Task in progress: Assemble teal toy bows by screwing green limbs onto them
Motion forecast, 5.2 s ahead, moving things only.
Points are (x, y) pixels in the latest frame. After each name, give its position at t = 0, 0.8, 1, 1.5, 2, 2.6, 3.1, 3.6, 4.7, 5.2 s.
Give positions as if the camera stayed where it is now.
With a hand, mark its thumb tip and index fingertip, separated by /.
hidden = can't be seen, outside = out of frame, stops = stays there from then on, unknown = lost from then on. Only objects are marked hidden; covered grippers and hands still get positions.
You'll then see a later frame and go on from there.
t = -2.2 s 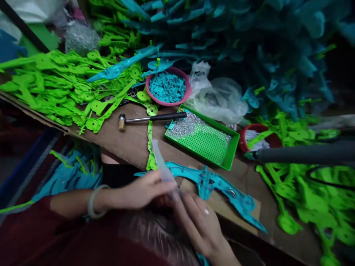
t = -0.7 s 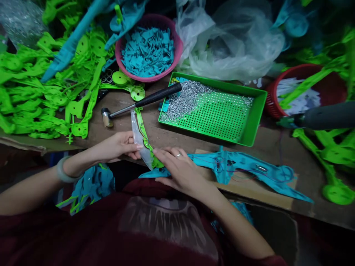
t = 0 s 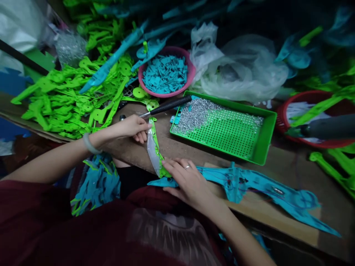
teal bow body: (236, 182) (236, 182) (236, 182) (236, 182) (236, 182) (236, 182) (236, 182) (236, 182) (250, 187) (254, 178)
clear plastic blade: (152, 151) (132, 147) (132, 147) (132, 147) (132, 147) (143, 155) (148, 153) (144, 140) (148, 161) hidden
green limb half: (156, 148) (165, 141) (165, 141) (165, 141) (165, 141) hidden hidden hidden hidden hidden
green limb half: hidden hidden hidden (137, 144) (158, 158) (155, 151) (157, 152) (154, 143) (151, 157) (145, 160)
left hand: (157, 125)/(148, 133) (92, 58)/(91, 56) (62, 54)/(55, 58) (149, 161)/(144, 164) (133, 115)/(135, 111) (150, 166)/(150, 151) (153, 165)/(158, 151) (155, 163)/(162, 157) (159, 173)/(157, 158) (158, 174)/(152, 161)
right hand: (166, 185)/(161, 162) (149, 150)/(132, 144) (146, 151)/(129, 143) (152, 189)/(142, 168) (172, 194)/(163, 177) (168, 179)/(161, 164) (173, 183)/(163, 167) (177, 183)/(164, 167) (171, 183)/(167, 171) (165, 176)/(164, 172)

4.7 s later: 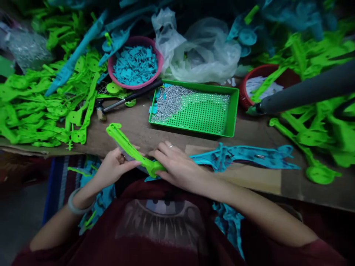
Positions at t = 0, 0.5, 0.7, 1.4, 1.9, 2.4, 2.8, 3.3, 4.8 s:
teal bow body: (221, 157) (221, 148) (221, 148) (222, 152) (223, 154) (221, 152) (218, 147) (208, 155) (208, 155)
clear plastic blade: (127, 153) hidden hidden hidden (127, 154) (129, 157) (129, 148) (138, 138) (138, 138)
green limb half: (133, 150) (128, 154) (127, 155) (127, 156) (132, 156) (136, 155) (138, 150) (146, 140) (146, 140)
gray electric screwdriver: (305, 90) (305, 90) (305, 90) (305, 90) (305, 90) (305, 90) (305, 90) outside (234, 67)
left hand: (141, 163)/(138, 150) (141, 164)/(135, 154) (140, 165)/(135, 155) (139, 166)/(136, 159) (131, 157)/(131, 144) (136, 159)/(136, 148) (146, 158)/(144, 158) (191, 138)/(198, 122) (156, 163)/(170, 163)
right hand: (156, 170)/(150, 160) (147, 164)/(145, 160) (148, 166)/(146, 164) (149, 168)/(148, 163) (160, 174)/(162, 170) (159, 172)/(162, 168) (170, 157)/(173, 156) (273, 74)/(283, 47) (202, 85)/(201, 67)

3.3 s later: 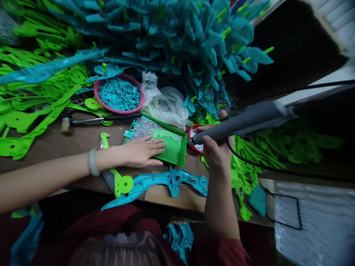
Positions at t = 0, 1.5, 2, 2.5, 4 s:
gray electric screwdriver: (241, 123) (182, 131) (173, 240) hidden (172, 143)
left hand: (159, 165)/(164, 152) (123, 188)/(138, 187) (124, 188)/(135, 187) (123, 190)/(134, 184) (127, 198)/(137, 189)
right hand: (204, 135)/(207, 123) (174, 131)/(174, 120) (129, 222)/(134, 215) unknown

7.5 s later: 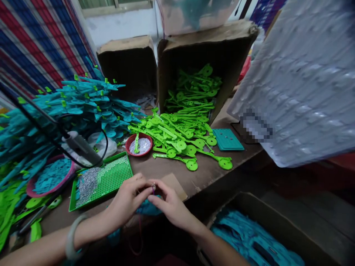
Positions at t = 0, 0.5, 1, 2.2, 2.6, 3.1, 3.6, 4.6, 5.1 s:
green limb half: hidden hidden hidden (73, 217) outside outside outside (70, 232) (75, 234)
thin dark bowstring: (139, 236) (146, 201) (160, 186) (113, 218) (106, 219) (98, 219) (91, 220) hidden hidden
left hand: (153, 186)/(153, 190) (142, 209)/(149, 195) (162, 196)/(162, 195) (86, 229)/(99, 212) outside outside outside (72, 247)/outside (68, 252)/(85, 257)
right hand: (148, 197)/(143, 182) (149, 203)/(146, 206) (162, 188)/(155, 173) (121, 200)/(120, 186) outside outside outside (80, 230)/(73, 233) (81, 223)/(87, 223)

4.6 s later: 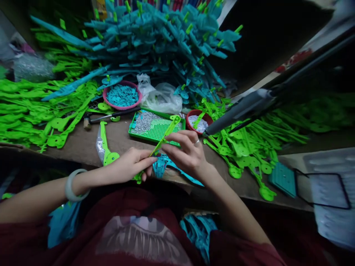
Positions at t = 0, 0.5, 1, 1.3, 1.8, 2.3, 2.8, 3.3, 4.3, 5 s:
green limb half: (158, 149) (159, 152) (158, 152) (159, 151) (160, 151) (164, 154) (166, 159) (167, 161) (190, 163) (282, 175)
left hand: (158, 159)/(151, 170) (157, 160)/(158, 171) (155, 156)/(151, 165) (155, 155)/(151, 160) (157, 156)/(148, 162) (160, 159)/(154, 165) (157, 164)/(156, 171) (165, 166)/(158, 173) (186, 166)/(179, 180) (217, 171)/(213, 141)
right hand: (167, 152)/(161, 151) (168, 149)/(167, 151) (167, 150)/(167, 153) (166, 146)/(162, 148) (169, 151)/(164, 149) (171, 157)/(165, 152) (172, 163)/(168, 158) (174, 164)/(175, 160) (193, 163)/(194, 157) (279, 172)/(305, 177)

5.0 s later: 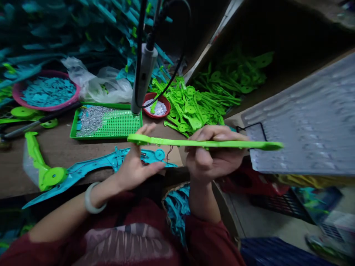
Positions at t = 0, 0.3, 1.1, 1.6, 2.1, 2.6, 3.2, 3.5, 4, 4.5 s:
green limb half: (202, 144) (213, 132) (168, 156) (167, 153) (168, 154) (165, 149) stops
thin dark bowstring: (169, 154) (184, 153) (164, 157) (161, 156) (157, 159) (154, 157) (154, 157) (153, 161) hidden hidden
left hand: (158, 156)/(149, 125) (176, 166)/(177, 158) (146, 169)/(151, 166) (155, 170)/(154, 172) (148, 159)/(146, 160) (147, 159)/(144, 162) (151, 160)/(148, 164) (149, 163)/(144, 168) (144, 158)/(143, 163) (141, 156)/(138, 161)
right hand: (200, 141)/(217, 140) (215, 133)/(222, 132) (174, 152)/(172, 145) (168, 159)/(164, 159) (168, 163)/(163, 160) (161, 159)/(162, 159) (160, 158)/(157, 160) (157, 159)/(157, 162) (152, 164)/(152, 165) (148, 162)/(146, 163)

